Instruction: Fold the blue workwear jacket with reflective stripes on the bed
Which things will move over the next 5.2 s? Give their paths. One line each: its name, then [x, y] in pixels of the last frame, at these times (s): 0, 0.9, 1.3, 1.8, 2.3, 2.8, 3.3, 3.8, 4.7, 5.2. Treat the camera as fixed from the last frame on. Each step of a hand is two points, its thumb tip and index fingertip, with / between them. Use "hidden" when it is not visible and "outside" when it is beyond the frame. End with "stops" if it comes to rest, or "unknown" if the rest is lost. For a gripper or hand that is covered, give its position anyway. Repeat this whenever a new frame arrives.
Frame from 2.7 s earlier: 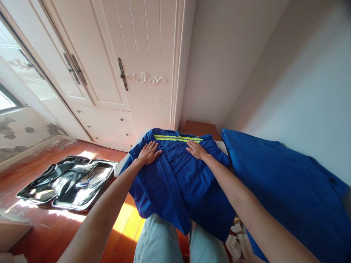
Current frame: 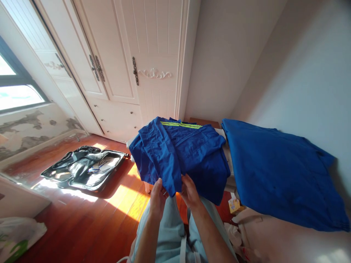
left hand: [161, 180]/[165, 179] [181, 183]/[186, 187] [167, 185]/[166, 185] [182, 199]/[165, 180] [174, 191]/[163, 179] [165, 186]/[160, 175] [160, 185]/[161, 183] [168, 187]/[167, 184] [169, 186]/[168, 182] [161, 181]/[163, 183]
right hand: [179, 175]/[177, 174] [182, 190]/[176, 186] [186, 193]/[186, 186] [189, 189]/[194, 178] [181, 193]/[177, 183] [179, 187]/[183, 176] [181, 180]/[181, 172] [171, 185]/[174, 178] [190, 193]/[189, 186] [189, 193]/[190, 192]

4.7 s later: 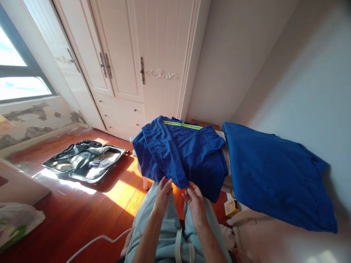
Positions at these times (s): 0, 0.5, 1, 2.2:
left hand: [169, 179]/[168, 177] [161, 176]/[162, 178] unknown
right hand: [188, 187]/[188, 182] [187, 188]/[188, 188] [187, 185]/[185, 188] [189, 197]/[186, 198]

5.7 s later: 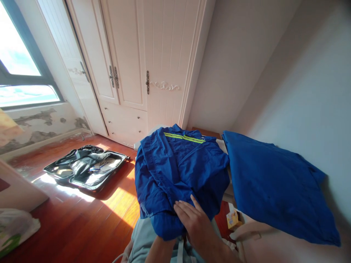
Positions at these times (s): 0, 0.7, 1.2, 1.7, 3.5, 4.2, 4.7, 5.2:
blue workwear jacket with reflective stripes: [181, 175] [178, 176] [179, 170] [182, 167] [181, 165] [185, 159] [184, 161] [181, 167]
right hand: [187, 220]/[171, 206] [190, 213]/[170, 204] [189, 198]/[171, 194] [188, 195]/[173, 191] [208, 172]/[199, 179] [195, 132]/[192, 134] [196, 136]/[192, 136] [197, 141]/[194, 140]

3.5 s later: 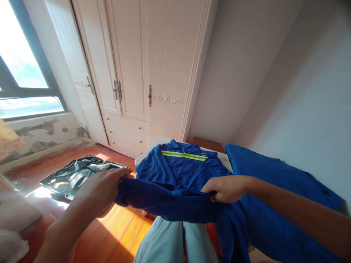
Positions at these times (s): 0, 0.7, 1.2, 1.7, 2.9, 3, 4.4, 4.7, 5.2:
blue workwear jacket with reflective stripes: [184, 184] [187, 161] [186, 160] [187, 170] [189, 170] [188, 172] [185, 163] stops
left hand: [121, 179]/[131, 173] [166, 137]/[162, 138] [169, 162]/[168, 150] [163, 155]/[162, 155] [195, 159]/[193, 155] [193, 154]/[191, 151] [176, 147]/[174, 143] [174, 143]/[173, 143] [157, 136]/[161, 135]
right hand: [216, 200]/[206, 209] [198, 145]/[195, 148] [199, 150]/[195, 150] [200, 156]/[197, 154] [200, 162]/[198, 155] [201, 162]/[202, 157] [191, 152]/[190, 148] [195, 145]/[193, 146] [208, 140]/[205, 143]

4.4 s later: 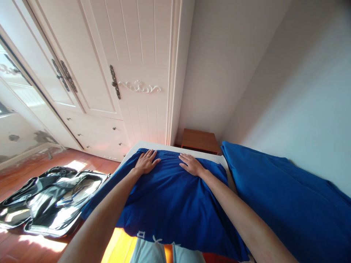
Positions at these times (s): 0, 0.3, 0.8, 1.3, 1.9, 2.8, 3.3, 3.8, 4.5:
blue workwear jacket with reflective stripes: [171, 199] [171, 199] [171, 199] [171, 199] [171, 199] [171, 199] [164, 193] [161, 194] [161, 194]
left hand: [160, 159]/[156, 151] [156, 153]/[156, 151] [131, 145]/[136, 144] [138, 144]/[140, 144] [159, 178]/[159, 167] [130, 206]/[138, 185] [125, 196]/[136, 182] unknown
right hand: [180, 164]/[178, 156] [184, 154]/[182, 152] [200, 145]/[197, 147] [202, 143]/[199, 146] [196, 207]/[192, 188] [208, 240]/[205, 206] [218, 243]/[214, 199] [203, 220]/[203, 197] [221, 216]/[224, 199]

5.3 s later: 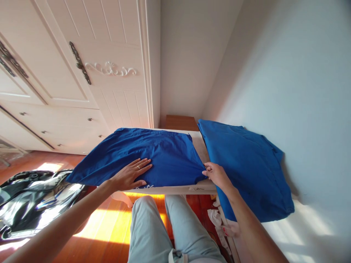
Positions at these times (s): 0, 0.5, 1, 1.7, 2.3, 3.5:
left hand: [145, 184]/[153, 165] [175, 192]/[180, 171] [179, 191]/[184, 174] [127, 169]/[121, 160] [123, 158]/[120, 151] [134, 135]/[134, 135]
right hand: [203, 172]/[202, 166] [202, 179]/[200, 162] [204, 167]/[198, 151] [185, 185]/[187, 174] [159, 154]/[161, 145] [176, 140]/[178, 135]

